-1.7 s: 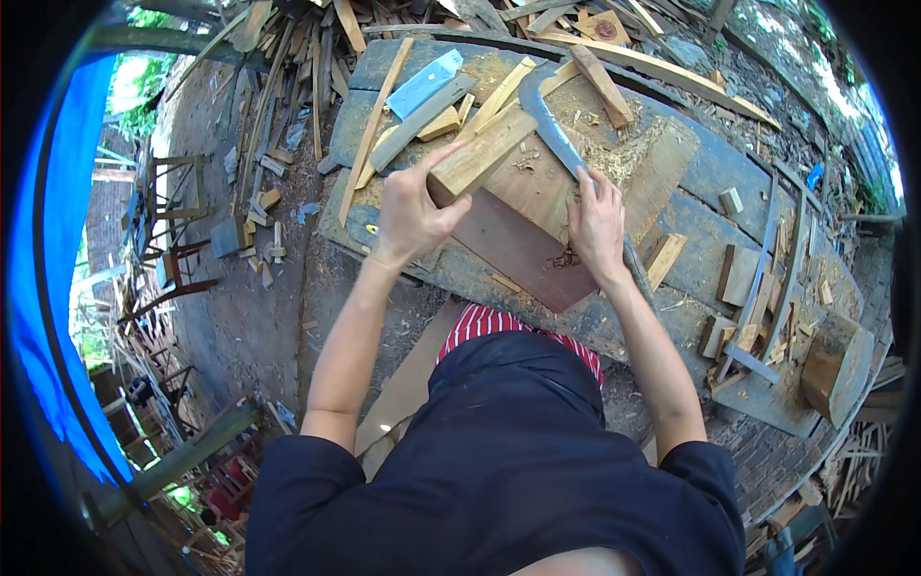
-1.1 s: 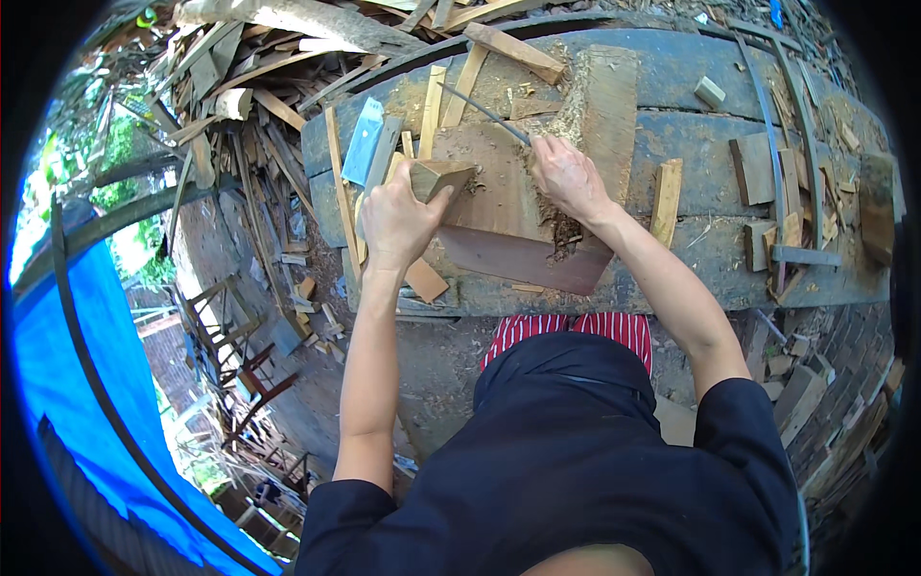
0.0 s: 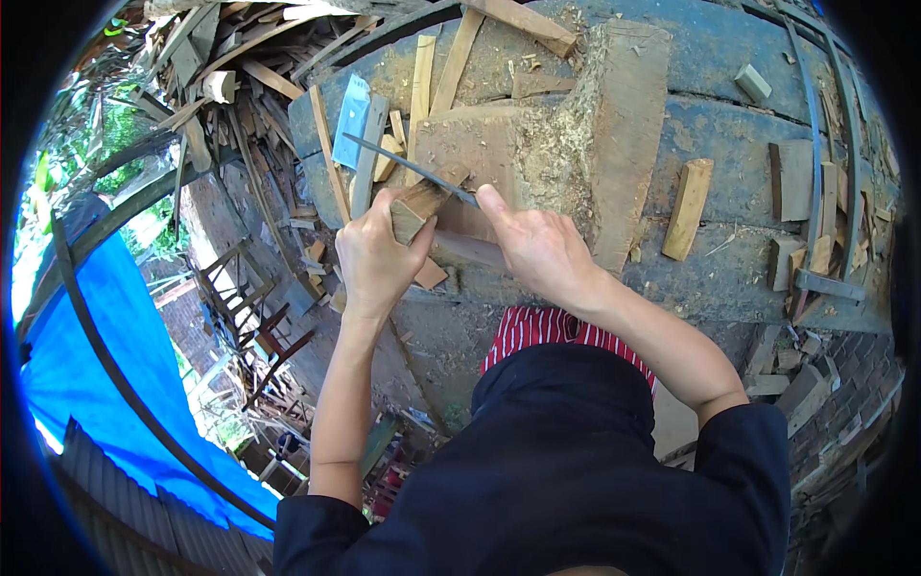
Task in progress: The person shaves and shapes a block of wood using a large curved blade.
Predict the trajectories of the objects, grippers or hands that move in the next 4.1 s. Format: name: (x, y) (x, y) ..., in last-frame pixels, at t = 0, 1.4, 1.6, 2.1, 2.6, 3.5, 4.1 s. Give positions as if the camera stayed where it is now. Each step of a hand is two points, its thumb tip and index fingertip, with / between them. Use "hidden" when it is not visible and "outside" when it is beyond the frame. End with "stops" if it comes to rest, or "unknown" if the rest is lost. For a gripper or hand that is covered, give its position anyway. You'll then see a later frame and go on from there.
square wooden block: (424, 204) (394, 225) (381, 186) (407, 139) (415, 152) stops
large curved blade with long handle: (468, 197) (473, 175) (485, 167) (467, 135) (473, 149) (483, 153) (482, 151)
left hand: (431, 216)/(406, 190) (396, 205)/(370, 189) (389, 162)/(363, 148) (414, 152)/(391, 122) (429, 161)/(405, 133) (422, 156)/(392, 131) (423, 153)/(396, 123)
right hand: (509, 219)/(490, 188) (488, 187)/(493, 176) (496, 178)/(507, 175) (502, 160)/(498, 138) (503, 161)/(502, 146) (522, 172)/(514, 158) (518, 163)/(516, 153)

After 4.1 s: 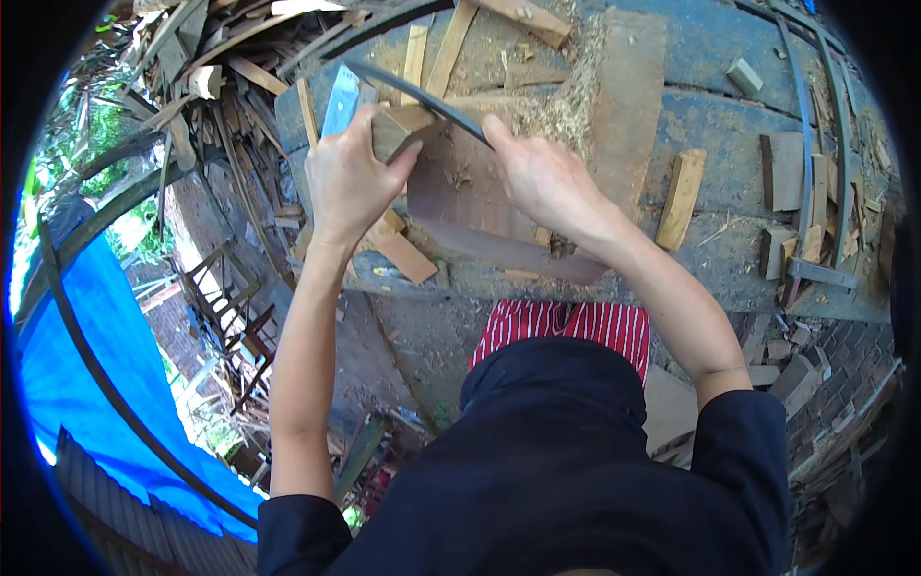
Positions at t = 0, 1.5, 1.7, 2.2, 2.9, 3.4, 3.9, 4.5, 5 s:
square wooden block: (403, 134) (404, 133) (404, 133) (413, 127) (390, 154) (408, 143) (384, 161) (388, 163) (401, 149)
large curved blade with long handle: (479, 134) (480, 135) (479, 132) (496, 129) (471, 134) (496, 133) (465, 142) (467, 143) (506, 141)
left hand: (416, 138)/(390, 107) (417, 144)/(393, 114) (412, 144)/(390, 117) (416, 141)/(389, 112) (402, 123)/(370, 110) (412, 121)/(377, 107) (400, 126)/(365, 111) (403, 126)/(367, 114) (407, 128)/(370, 114)
right hand: (513, 150)/(511, 139) (514, 156)/(509, 144) (514, 151)/(509, 141) (522, 150)/(512, 137) (514, 161)/(500, 138) (522, 159)/(506, 128) (506, 176)/(494, 151) (513, 172)/(497, 141) (526, 165)/(514, 145)

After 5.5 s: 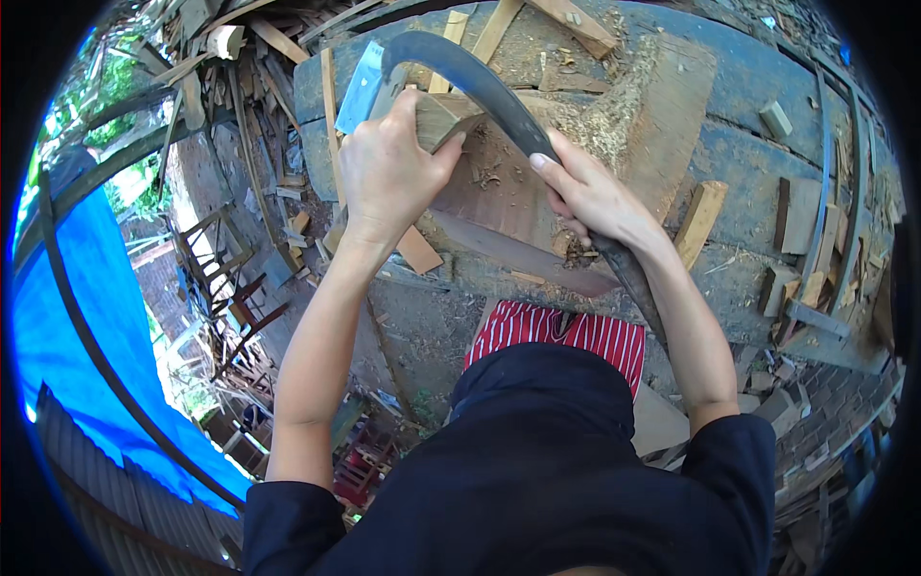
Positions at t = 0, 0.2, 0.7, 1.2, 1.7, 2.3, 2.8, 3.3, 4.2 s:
square wooden block: (446, 122) (454, 121) (451, 124) (457, 115) (468, 110) (471, 102) (470, 103) (467, 105) (400, 263)
large curved blade with long handle: (541, 150) (541, 153) (541, 147) (585, 148) (661, 138) (673, 125) (686, 136) (696, 180) (662, 199)
left hand: (458, 135)/(422, 102) (467, 137)/(433, 112) (462, 143)/(431, 115) (465, 133)/(432, 106) (477, 131)/(445, 102) (482, 127)/(448, 100) (480, 128)/(446, 97) (474, 123)/(440, 94) (391, 291)/(345, 256)
right hand: (537, 163)/(546, 167) (546, 168)/(555, 152) (549, 166)/(555, 150) (580, 156)/(579, 165) (661, 134)/(652, 160) (672, 130)/(685, 127) (702, 130)/(699, 125) (712, 163)/(705, 181) (649, 171)/(652, 149)

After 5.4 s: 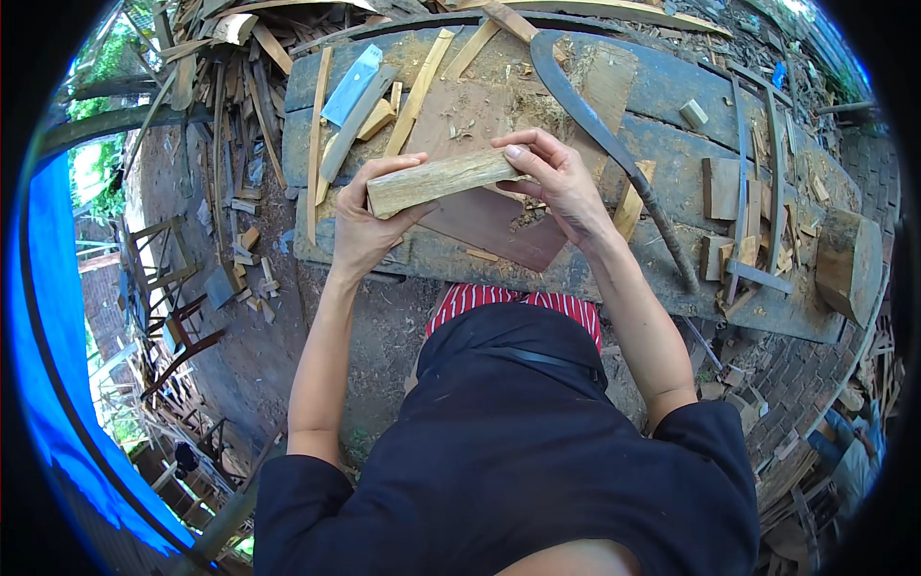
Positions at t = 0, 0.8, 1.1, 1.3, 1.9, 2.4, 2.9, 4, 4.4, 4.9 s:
square wooden block: (446, 181) (450, 200) (458, 205) (439, 208) (458, 134) (397, 169) (401, 169) (412, 172) (402, 167) (409, 164)
large curved blade with long handle: (626, 161) (626, 161) (626, 161) (626, 161) (618, 153) (605, 158) (443, 160) (449, 138) (420, 148) (446, 170)
left hand: (437, 208)/(420, 161) (417, 172)/(386, 139) (410, 182)/(384, 147) (410, 175)/(393, 151) (454, 152)/(453, 100) (394, 184)/(378, 148) (409, 188)/(388, 156) (411, 194)/(402, 160) (399, 197)/(384, 170) (410, 189)/(387, 170)
right hand: (515, 146)/(496, 150) (506, 142)/(502, 119) (511, 180)/(504, 172) (537, 185)/(536, 173) (619, 176)/(628, 162) (602, 180)/(610, 174) (500, 207)/(474, 170) (489, 204)/(478, 177) (472, 221)/(453, 189) (485, 217)/(467, 180)

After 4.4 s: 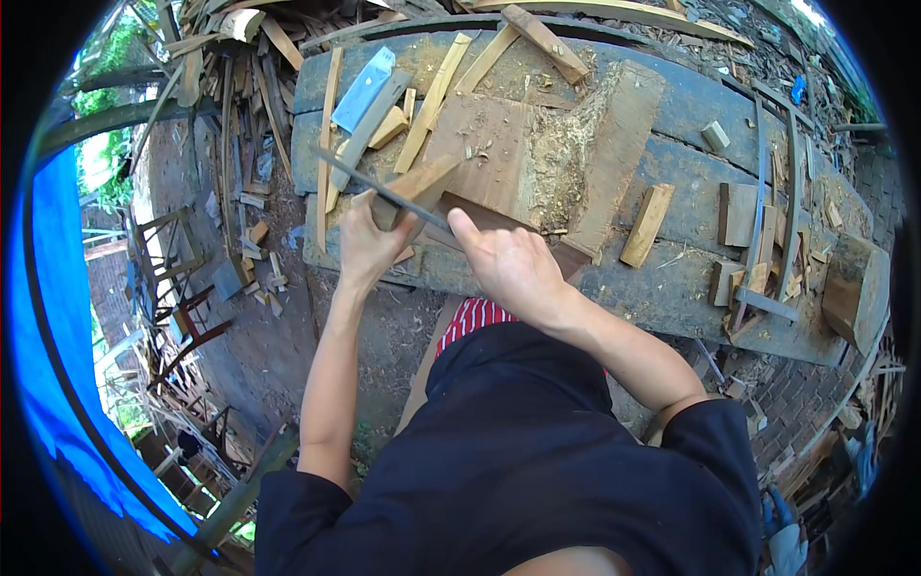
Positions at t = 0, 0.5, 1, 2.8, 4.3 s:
large curved blade with long handle: (440, 223) (467, 237) (448, 231) (451, 238) (456, 206)
left hand: (412, 219)/(396, 189) (423, 212)/(400, 191) (417, 204)/(399, 185) (425, 211)/(406, 194) (427, 204)/(409, 187)
right hand: (487, 253)/(468, 219) (500, 246)/(483, 206) (477, 238)/(470, 216) (495, 233)/(482, 200) (494, 217)/(476, 188)

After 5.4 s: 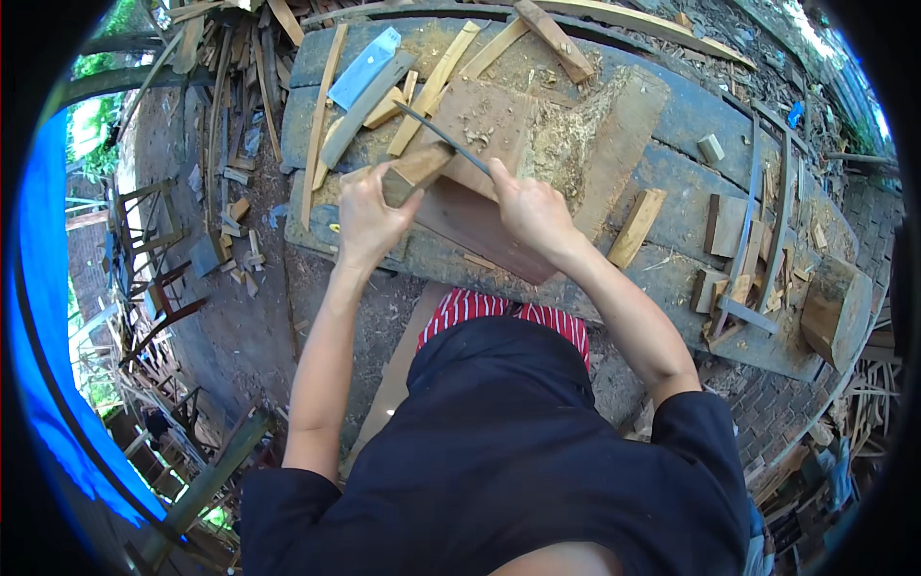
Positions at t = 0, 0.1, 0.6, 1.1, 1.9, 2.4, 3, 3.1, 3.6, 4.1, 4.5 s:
large curved blade with long handle: (484, 167) (473, 188) (460, 183) (465, 178) (459, 181) (450, 185) (460, 183) (468, 174) (474, 177) (451, 185) (472, 168)
right hand: (501, 199)/(495, 176) (493, 212)/(489, 186) (488, 218)/(476, 184) (491, 210)/(478, 181) (481, 213)/(464, 177) (485, 214)/(468, 178) (488, 207)/(476, 180) (493, 203)/(479, 172) (494, 204)/(485, 177) (488, 204)/(475, 179) (497, 198)/(482, 173)

